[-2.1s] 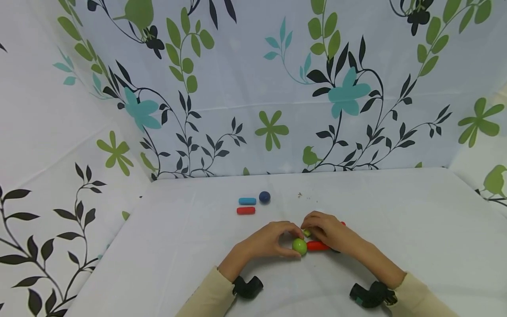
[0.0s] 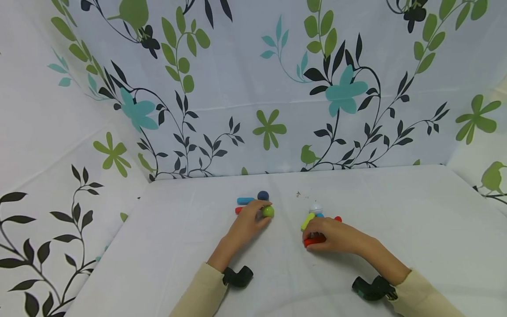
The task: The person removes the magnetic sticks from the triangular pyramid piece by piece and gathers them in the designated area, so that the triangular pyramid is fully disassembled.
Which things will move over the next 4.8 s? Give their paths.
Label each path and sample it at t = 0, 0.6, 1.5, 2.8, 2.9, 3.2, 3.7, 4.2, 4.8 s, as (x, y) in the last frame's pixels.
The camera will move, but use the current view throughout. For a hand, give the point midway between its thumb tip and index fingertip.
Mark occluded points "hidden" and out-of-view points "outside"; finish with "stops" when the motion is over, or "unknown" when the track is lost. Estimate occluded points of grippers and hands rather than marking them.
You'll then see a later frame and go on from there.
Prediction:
red magnetic stick: (314, 241) (313, 242) (313, 242) (301, 241) (301, 241) (301, 241) (300, 240) (299, 242) (290, 239)
light blue magnetic stick: (320, 217) (321, 219) (323, 222) (315, 224) stops
red magnetic stick: (337, 220) (337, 220) (337, 225) (330, 234) stops
dark blue ball: hidden hidden (334, 240) (319, 243) stops
left hand: (267, 211) (268, 208) (290, 220) (302, 242) (302, 243) (303, 242) (302, 242) (300, 243) (292, 241)
right hand: (302, 246) (302, 240) (322, 234) (312, 246) stops

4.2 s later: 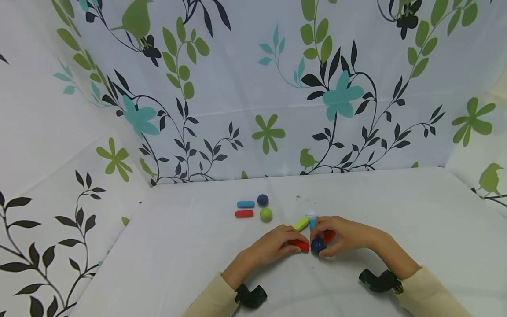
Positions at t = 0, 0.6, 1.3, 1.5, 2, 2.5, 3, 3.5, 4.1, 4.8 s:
red magnetic stick: (299, 245) (290, 242) (264, 236) (258, 234) (247, 227) (243, 225) stops
left hand: (300, 246) (291, 244) (266, 238) (260, 235) (248, 227) (243, 225) (244, 224) (247, 221) (260, 225) (282, 233)
right hand: (311, 248) (311, 248) (311, 248) (311, 248) (311, 248) (312, 249) (311, 250) (308, 239) (307, 223) (307, 219)

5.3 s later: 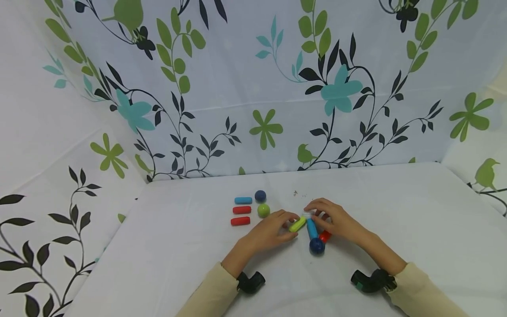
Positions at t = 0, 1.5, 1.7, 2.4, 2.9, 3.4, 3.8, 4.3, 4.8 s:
yellow-green magnetic stick: (297, 225) (296, 226) (297, 228) (285, 230) (272, 231) (260, 231) (250, 233) (241, 232) (239, 232)
left hand: (294, 227) (298, 227) (297, 228) (285, 231) (273, 232) (260, 232) (252, 235) (243, 234) (241, 234)

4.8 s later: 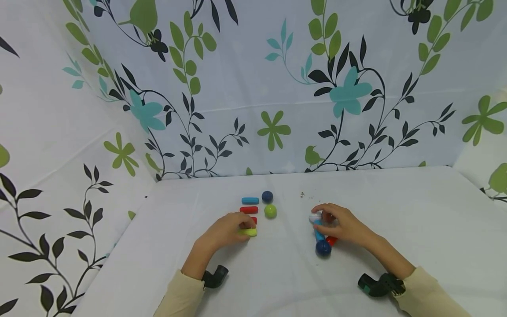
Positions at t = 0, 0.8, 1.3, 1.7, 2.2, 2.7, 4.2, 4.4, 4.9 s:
white ball: (314, 217) (308, 220) (305, 224) (302, 228) (300, 230) (296, 234) (288, 243) (285, 239) (274, 227)
light blue magnetic stick: (318, 232) (318, 230) (318, 232) (317, 234) (316, 235) (314, 239) (310, 247) stops
red magnetic stick: (332, 239) (331, 226) (330, 228) (328, 229) (326, 231) (323, 234) (318, 241) stops
dark blue ball: (323, 248) (331, 247) (334, 248) (336, 248) (335, 248) (333, 250) hidden hidden hidden
left hand: (248, 233) (247, 233) (251, 228) (259, 227) (273, 233) (285, 240) (291, 245) (288, 240) (275, 228)
right hand: (309, 220) (309, 225) (308, 232) (307, 233) (305, 235) (302, 239) (296, 248) stops

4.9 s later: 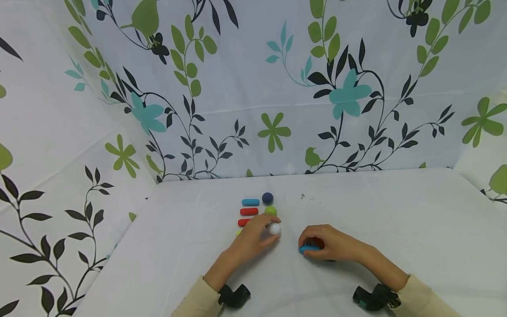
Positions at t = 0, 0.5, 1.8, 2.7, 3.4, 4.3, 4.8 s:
light blue magnetic stick: (310, 249) (310, 249) (310, 251) (310, 253) (302, 255) (298, 255) (288, 252)
red magnetic stick: (318, 243) (318, 243) (317, 239) (315, 240) (306, 241) stops
dark blue ball: hidden hidden (331, 255) (328, 255) (321, 256) stops
left hand: (276, 230) (272, 227) (289, 236) (297, 250) (299, 256) (294, 254) (286, 252)
right hand: (297, 250) (297, 251) (303, 242) (316, 252) (312, 256) stops

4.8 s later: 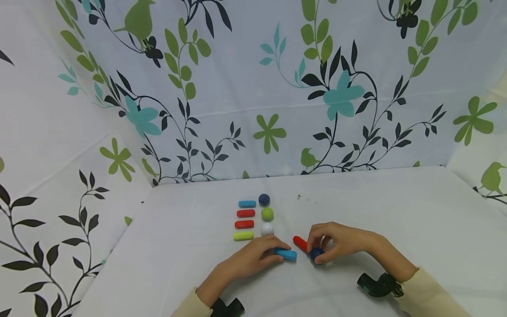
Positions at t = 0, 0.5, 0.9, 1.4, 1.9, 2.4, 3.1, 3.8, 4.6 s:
light blue magnetic stick: (285, 254) (271, 253) (262, 252) (249, 248) (242, 250) stops
red magnetic stick: (301, 244) (301, 244) (300, 245) (300, 246) (300, 248) (299, 249) (295, 252) (288, 256) (281, 264)
dark blue ball: (317, 255) (317, 255) (317, 255) (318, 255) (319, 256) (319, 255) (315, 257) (308, 260) (300, 266)
left hand: (283, 253) (269, 253) (259, 253) (245, 250) (239, 252) (239, 251) (244, 244) (259, 252) (276, 265)
right hand: (308, 257) (308, 257) (308, 257) (308, 258) (309, 258) (309, 259) (306, 259) (300, 262) (294, 266)

